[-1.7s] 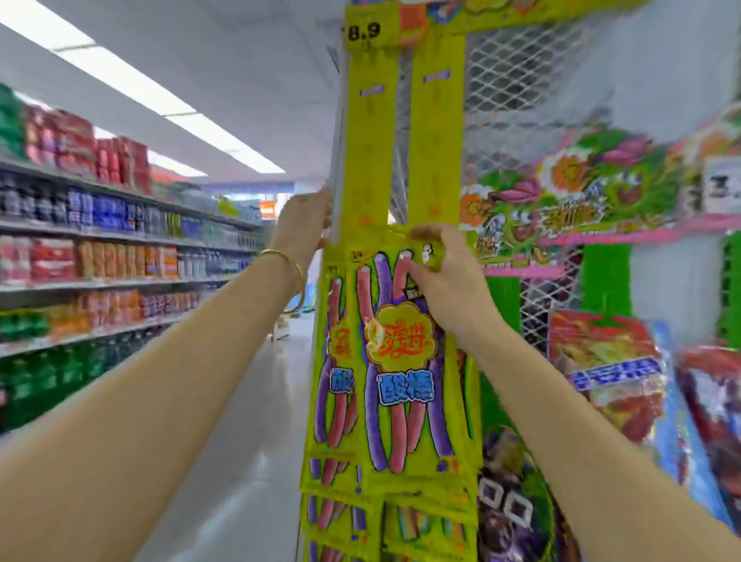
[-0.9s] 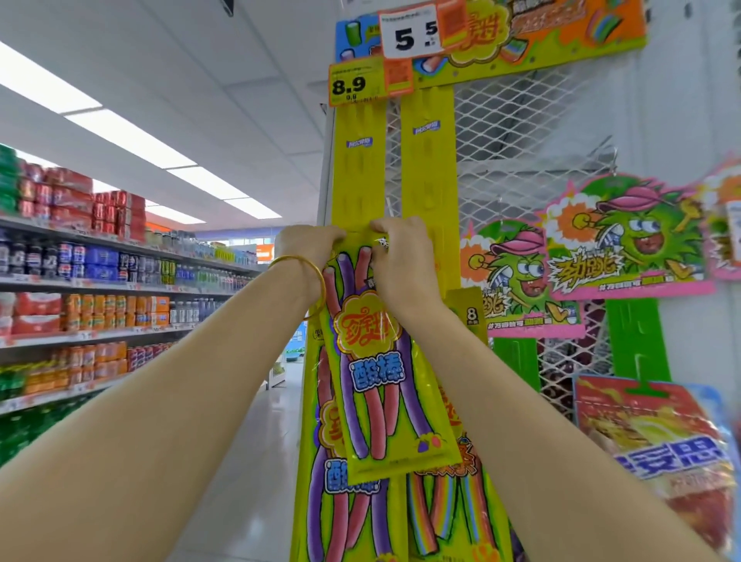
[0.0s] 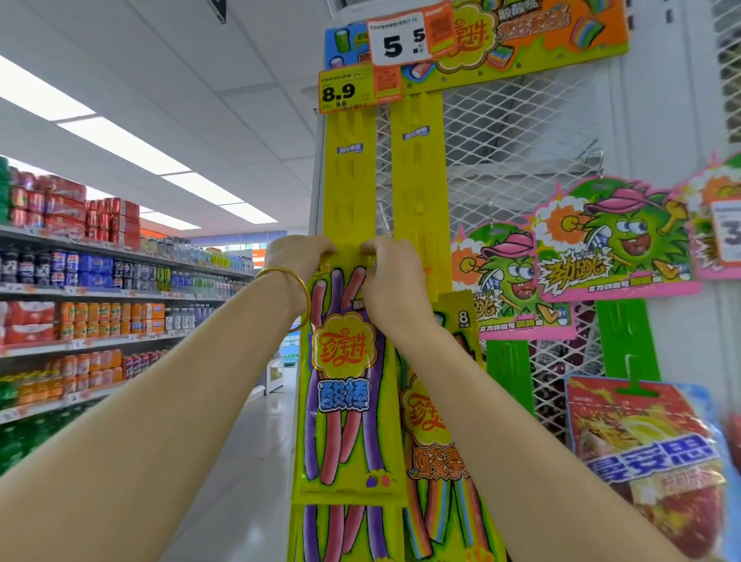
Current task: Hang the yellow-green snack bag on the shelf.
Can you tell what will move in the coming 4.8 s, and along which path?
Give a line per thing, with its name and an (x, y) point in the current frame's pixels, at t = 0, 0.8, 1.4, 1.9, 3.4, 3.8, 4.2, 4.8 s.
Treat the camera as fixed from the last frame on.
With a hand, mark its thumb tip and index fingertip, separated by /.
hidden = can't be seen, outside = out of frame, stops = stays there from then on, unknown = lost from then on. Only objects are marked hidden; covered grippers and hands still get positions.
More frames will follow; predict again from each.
yellow-green bag of purple and pink candy sticks: (345, 373) (340, 397) (349, 405) stops
yellow-green bag of rainbow candy strips: hidden hidden hidden hidden outside outside (510, 456) (447, 340)
left hand: (337, 246)/(332, 250) (324, 289)/(296, 267) outside outside outside outside (402, 260)/(403, 238) (409, 182)/(396, 210)
right hand: (374, 267)/(365, 240) (378, 317)/(396, 278) outside unknown

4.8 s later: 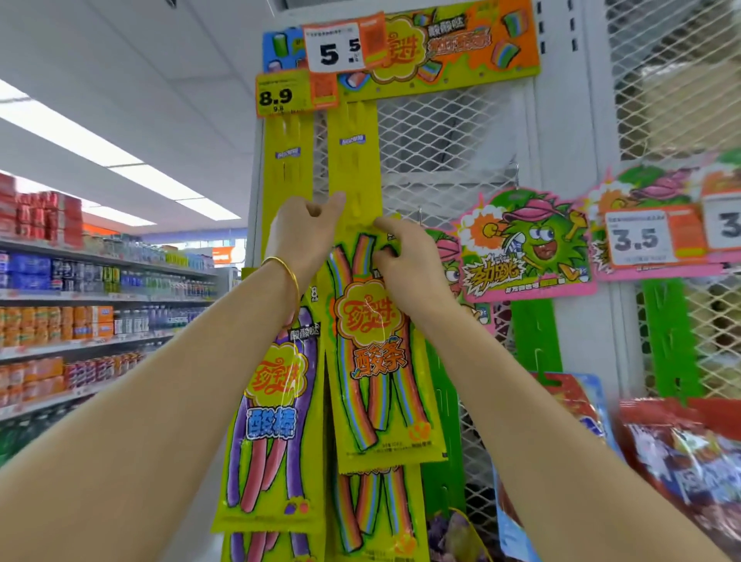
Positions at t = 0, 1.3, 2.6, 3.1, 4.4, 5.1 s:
yellow-green bag of rainbow candy strips: (376, 342) (375, 379) hidden hidden hidden (377, 466)
left hand: (343, 190)/(331, 216) (337, 264)/(327, 234) outside outside outside outside
right hand: (380, 247)/(375, 212) (377, 302)/(393, 249) outside unknown

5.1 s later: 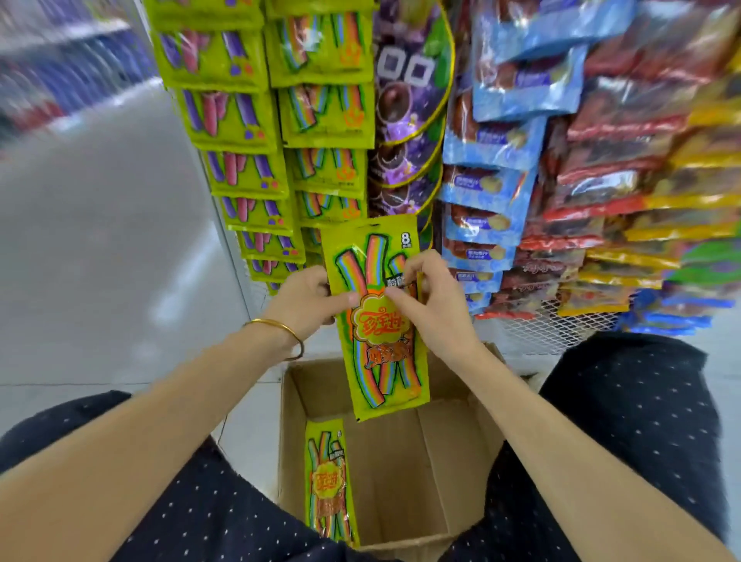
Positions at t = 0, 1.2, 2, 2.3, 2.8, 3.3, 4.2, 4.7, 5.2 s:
yellow-green bag of rainbow candy strips: (380, 316) outside outside outside outside outside stops
yellow-green bag of rainbow candy strips: (330, 484) (330, 484) (330, 484) (330, 484) (330, 484) (330, 484) (330, 484) (344, 459) (372, 361)

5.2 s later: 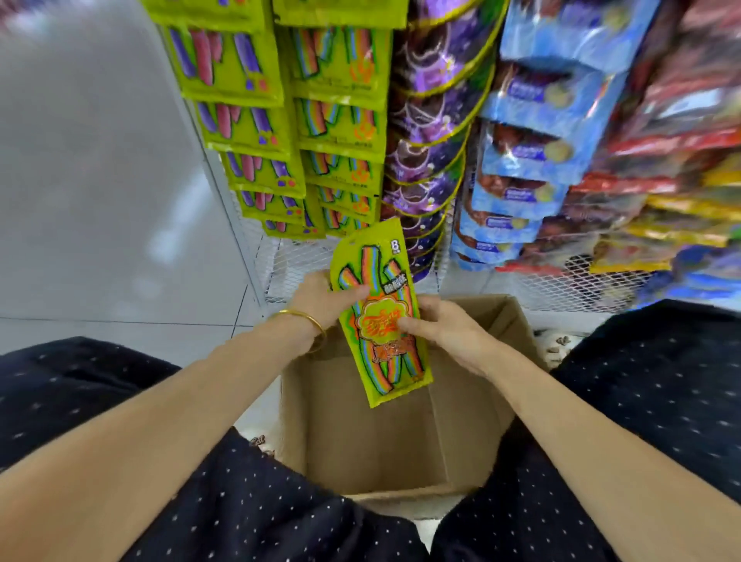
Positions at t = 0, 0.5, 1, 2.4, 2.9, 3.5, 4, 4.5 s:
yellow-green bag of rainbow candy strips: (381, 315) outside hidden hidden hidden hidden hidden hidden
left hand: (369, 288)/(362, 290) outside unknown

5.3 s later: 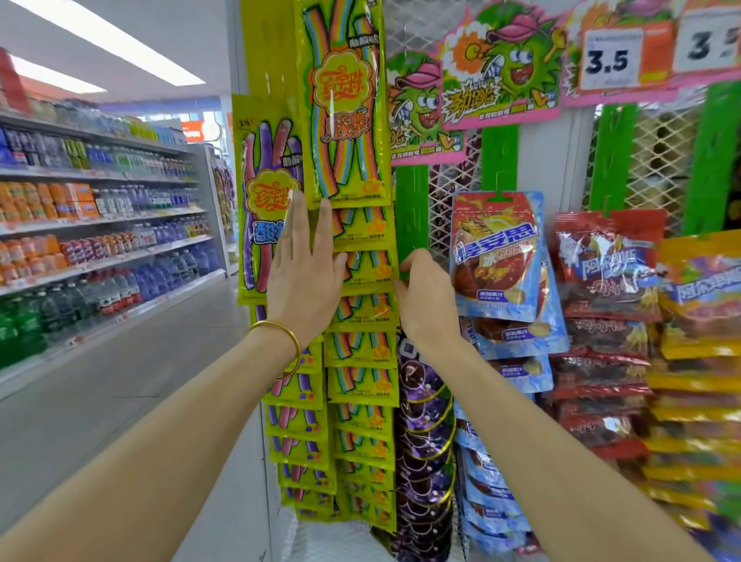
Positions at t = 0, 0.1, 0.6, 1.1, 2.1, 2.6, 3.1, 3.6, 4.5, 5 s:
strip of light blue and red snack bags: (509, 348) (509, 348) (502, 370) (498, 370) (500, 373) (493, 373) (489, 364) (493, 364) (497, 360) (494, 358)
left hand: (344, 249)/(322, 199) (346, 256)/(322, 206) (457, 318)/(450, 270) (457, 340)/(453, 280) (457, 355)/(456, 299) (465, 451)/(449, 414) (462, 465)/(453, 426) (465, 443)/(458, 415) (492, 386)/(467, 360) (479, 384)/(461, 361)
right hand: (402, 275)/(404, 267) (397, 282)/(405, 269) (560, 346)/(570, 307) (539, 360)/(552, 314) (544, 366)/(536, 319) (533, 452)/(535, 437) (518, 435)/(517, 440) (527, 437)/(525, 447) (540, 438)/(538, 446) (540, 439)/(537, 446)

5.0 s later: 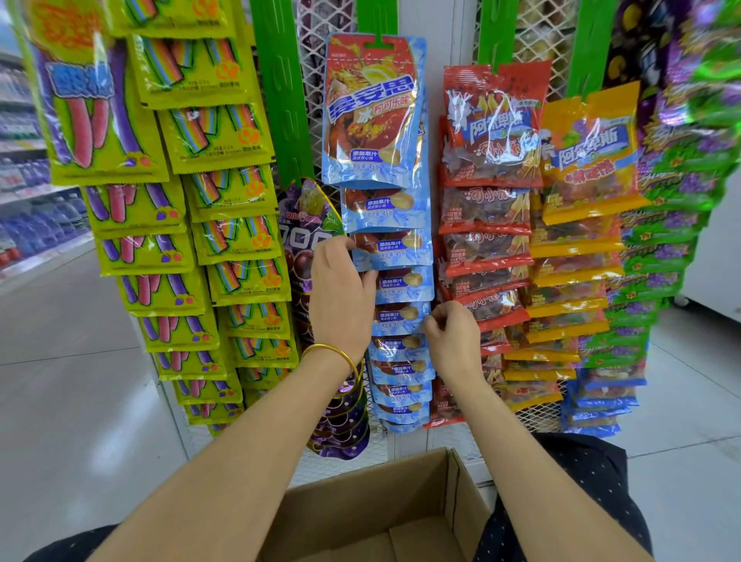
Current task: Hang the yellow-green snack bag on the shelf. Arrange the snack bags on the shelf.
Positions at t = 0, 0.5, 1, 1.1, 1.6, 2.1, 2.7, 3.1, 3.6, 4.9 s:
brown cardboard box: (376, 518) (376, 518) (376, 518) (376, 518) (376, 518) (376, 518) outside outside outside outside
strip of light blue and red snack bags: (390, 243) (389, 244) (389, 244) (390, 243) (389, 245) (389, 267) (389, 267) (389, 267) hidden hidden
left hand: (370, 265)/(351, 244) (341, 251)/(318, 211) (352, 195)/(313, 147) (353, 204)/(321, 150) (343, 226)/(320, 164) (327, 381)/(319, 339) outside outside outside outside
right hand: (435, 316)/(432, 323) (449, 299)/(444, 294) (416, 215)/(435, 180) (417, 215)/(435, 180) (425, 225)/(438, 190) (426, 395)/(422, 371) (313, 516)/(308, 484) (275, 518)/(271, 472) (248, 530)/(262, 506) outside/(4, 187)

